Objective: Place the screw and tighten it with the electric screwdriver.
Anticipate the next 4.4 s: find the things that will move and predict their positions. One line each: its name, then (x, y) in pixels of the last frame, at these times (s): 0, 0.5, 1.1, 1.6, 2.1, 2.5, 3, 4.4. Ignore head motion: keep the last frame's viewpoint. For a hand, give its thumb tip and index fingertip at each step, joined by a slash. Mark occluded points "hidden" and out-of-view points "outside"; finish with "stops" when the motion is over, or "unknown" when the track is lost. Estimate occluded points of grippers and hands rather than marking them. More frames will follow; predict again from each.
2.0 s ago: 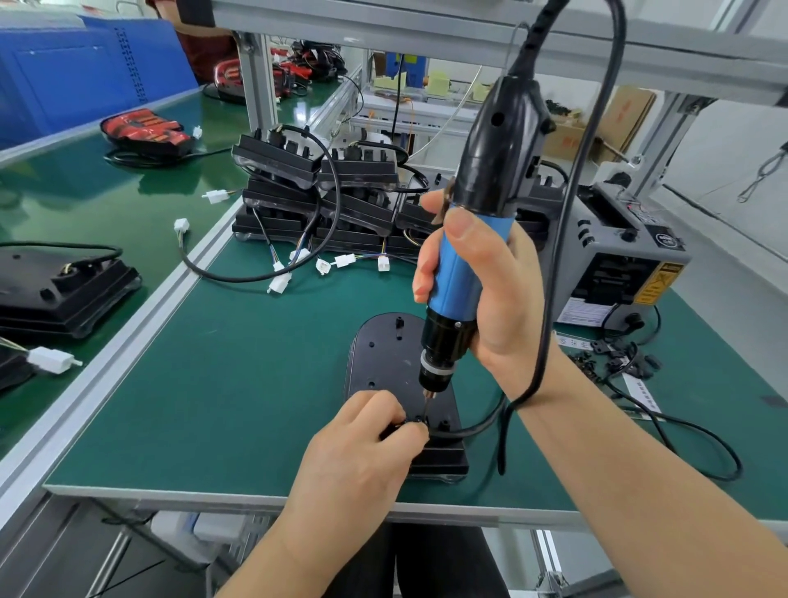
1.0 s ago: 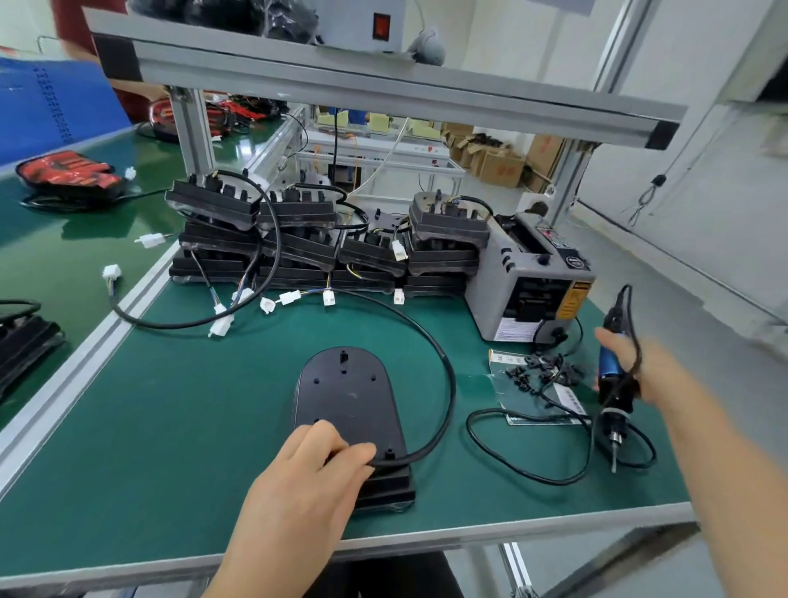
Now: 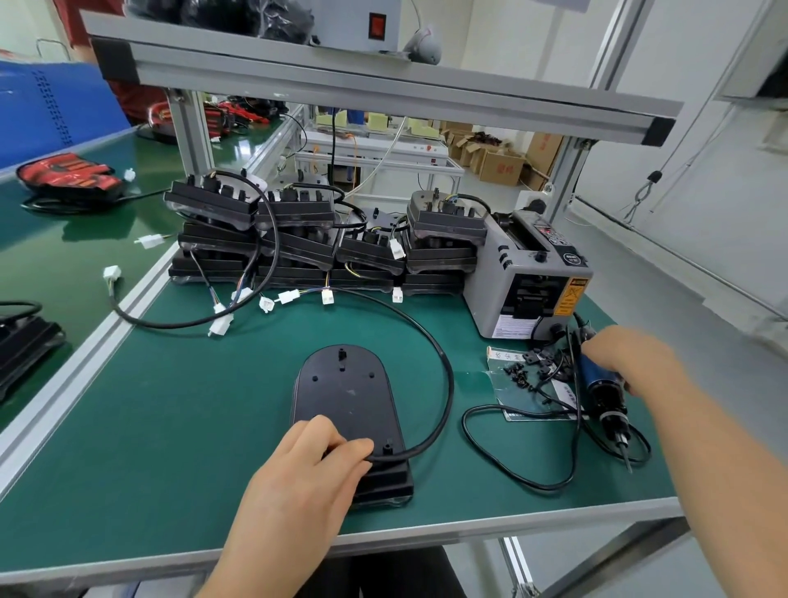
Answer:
small piece of clear tape: hidden hidden hidden (532, 293) (332, 397) (310, 414) stops
left hand: (364, 458)/(367, 444) (362, 459)/(367, 446) (366, 451)/(368, 448) (366, 463)/(370, 454) (289, 411)/(307, 396) (302, 431)/(299, 385) (302, 429)/(298, 385) (286, 451)/(305, 438)
right hand: (602, 354)/(603, 367) (580, 318)/(577, 331) (534, 294)/(545, 297) (532, 298)/(540, 299) (332, 397)/(339, 397) (308, 411)/(314, 413) (311, 409)/(317, 413) (308, 410)/(314, 402)

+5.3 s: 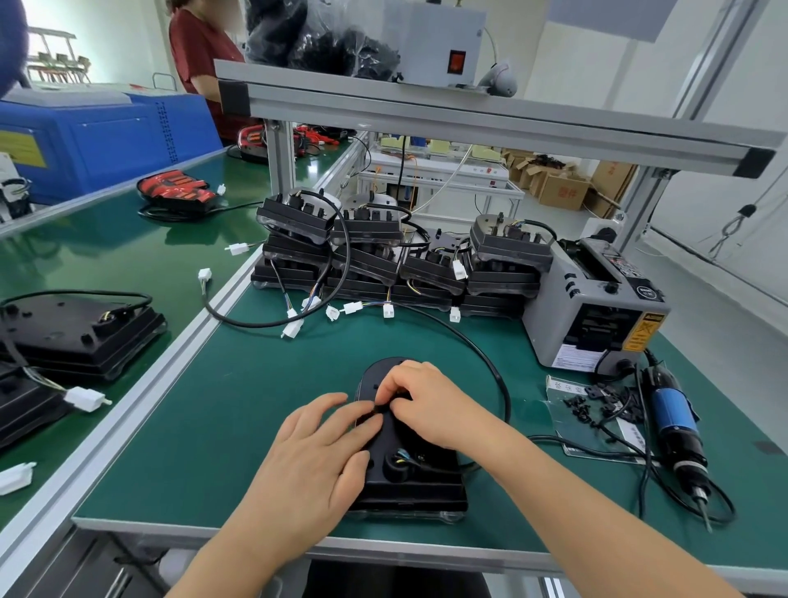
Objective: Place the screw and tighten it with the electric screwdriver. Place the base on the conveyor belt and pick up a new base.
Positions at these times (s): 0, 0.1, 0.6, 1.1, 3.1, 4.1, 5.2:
black plastic base with cable: (404, 438) (404, 438) (404, 438) (404, 436) (593, 323) (192, 277) outside
small piece of clear tape: (380, 413) (379, 413) (377, 418) (375, 424) (558, 321) hidden hidden
left hand: (361, 450)/(382, 427) (352, 425)/(380, 404) (363, 423)/(390, 405) (313, 325)/(314, 329) (412, 291)/(417, 288) (203, 297)/(215, 303) outside
right hand: (396, 400)/(374, 402) (398, 399)/(374, 404) (413, 388)/(398, 391) (427, 423)/(425, 411) (663, 336)/(648, 284) (333, 267)/(328, 259) (390, 378)/(381, 363)

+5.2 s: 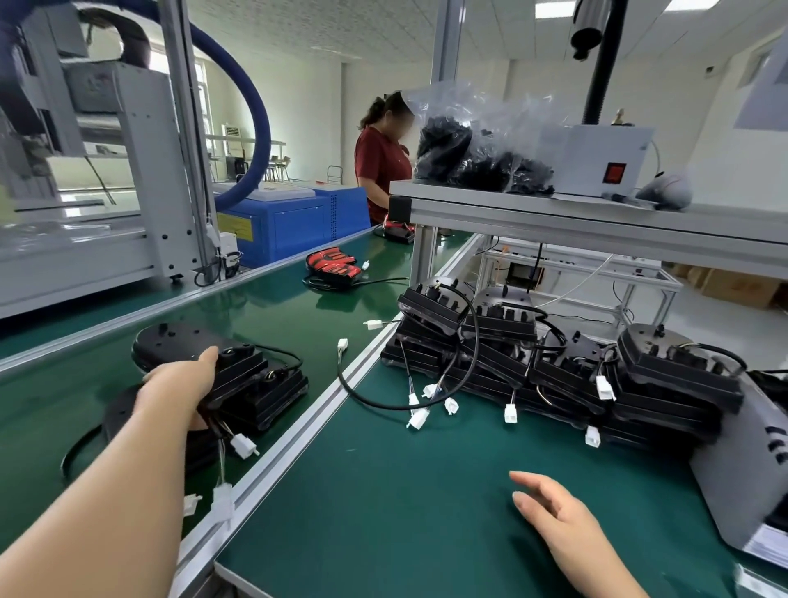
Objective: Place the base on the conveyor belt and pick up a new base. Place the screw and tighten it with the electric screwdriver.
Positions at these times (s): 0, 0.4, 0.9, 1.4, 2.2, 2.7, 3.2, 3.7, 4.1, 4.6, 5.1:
black plastic base with cable: (197, 360) (225, 371) (261, 372) stops
black plastic base with cable: (505, 323) (505, 323) (505, 323) (516, 329) (549, 532) (555, 558) (555, 560) (561, 565) stops
left hand: (211, 348)/(174, 391) (235, 339)/(193, 324) (512, 349)/(516, 281) (506, 339)/(523, 299) outside/(568, 528) (555, 588)/(567, 566) outside outside outside outside outside
right hand: (511, 503)/(503, 483) (540, 504)/(532, 484) (551, 500)/(546, 482) (553, 502)/(547, 486) (610, 499)/(596, 519) (627, 543)/(629, 563) (623, 573)/outside outside outside outside outside

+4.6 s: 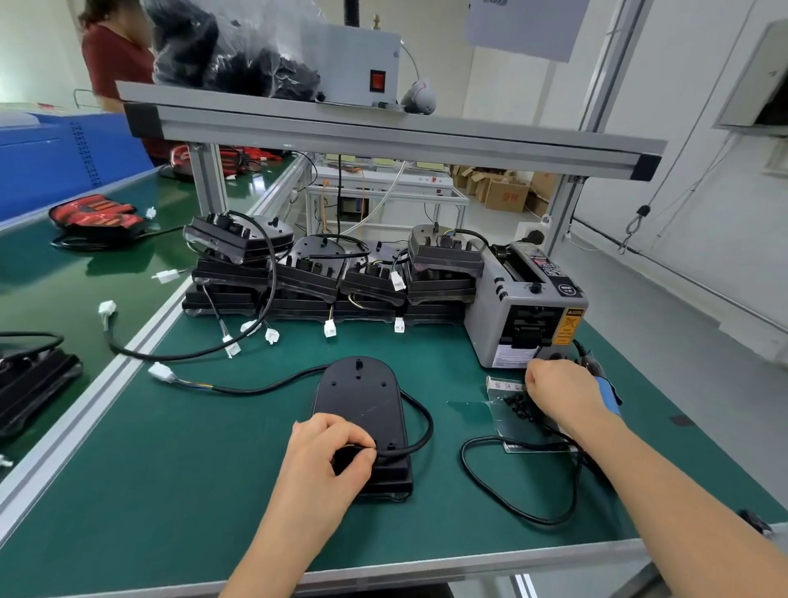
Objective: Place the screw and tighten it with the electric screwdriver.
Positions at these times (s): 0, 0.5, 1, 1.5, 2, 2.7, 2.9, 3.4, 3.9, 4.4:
small black cable clamp: hidden hidden hidden (458, 388) (397, 403) (381, 404) (378, 404) (379, 403) (381, 450) (376, 446)
left hand: (370, 452)/(376, 458) (370, 452)/(378, 453) (371, 450)/(377, 454) (372, 442)/(379, 452) (396, 413)/(408, 397) (371, 397)/(392, 400) (367, 396)/(388, 402) (372, 402)/(376, 393) (375, 451)/(378, 457) (364, 448)/(365, 445)
right hand: (542, 374)/(537, 378) (544, 387)/(528, 384) (558, 388)/(540, 387) (459, 381)/(447, 376) (395, 405)/(398, 396) (385, 414)/(377, 407) (379, 411)/(374, 405) (377, 409)/(377, 410) (380, 453)/(384, 459) (381, 449)/(389, 459)

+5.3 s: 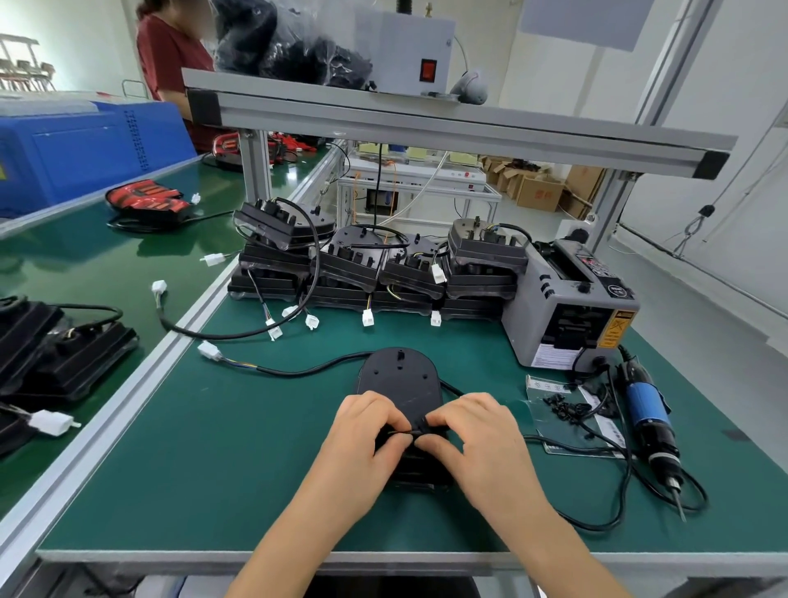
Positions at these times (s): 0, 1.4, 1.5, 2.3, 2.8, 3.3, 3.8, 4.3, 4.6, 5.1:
small black screw: hidden hidden hidden hidden hidden hidden hidden (490, 390) (421, 434) (421, 433)
left hand: (407, 433)/(410, 436) (415, 418)/(402, 432) (414, 416)/(404, 425) (417, 417)/(407, 427) (410, 413)/(392, 430) (413, 412)/(399, 429) (413, 411)/(399, 432) (412, 414)/(398, 433) (411, 415)/(401, 433) (410, 418)/(410, 433)
right hand: (416, 440)/(428, 428) (414, 445)/(421, 437) (416, 444)/(422, 436) (411, 443)/(425, 447) (435, 426)/(437, 422) (557, 395)/(547, 389) (545, 389)/(547, 392) (491, 388)/(486, 398) (419, 431)/(420, 437) (414, 428)/(428, 433)

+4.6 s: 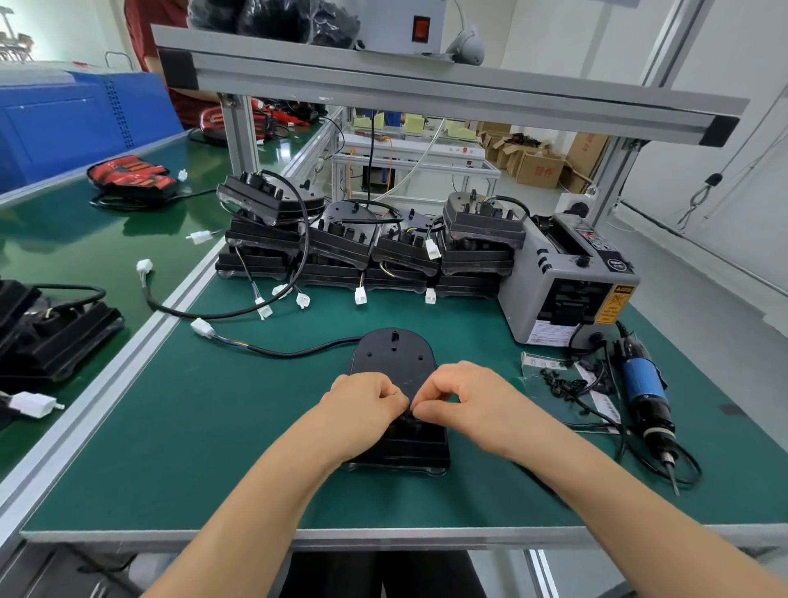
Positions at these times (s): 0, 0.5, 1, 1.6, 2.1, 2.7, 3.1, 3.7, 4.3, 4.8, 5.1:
left hand: (402, 392)/(392, 411) (401, 396)/(401, 411) (400, 400)/(406, 414) (392, 426)/(401, 417) (390, 423)/(409, 417) (397, 418)/(405, 404) (394, 440)/(401, 432) (382, 446)/(396, 438) (386, 447)/(396, 436) (386, 449)/(392, 439) (385, 452)/(391, 440)
right hand: (410, 409)/(411, 414) (405, 406)/(419, 410) (401, 409)/(407, 407) (407, 411)/(412, 413) (405, 413)/(413, 416) (406, 415)/(417, 418) (409, 414)/(414, 410) (403, 411)/(414, 411) (608, 350)/(615, 360) (622, 374)/(636, 376) (633, 379)/(652, 388)

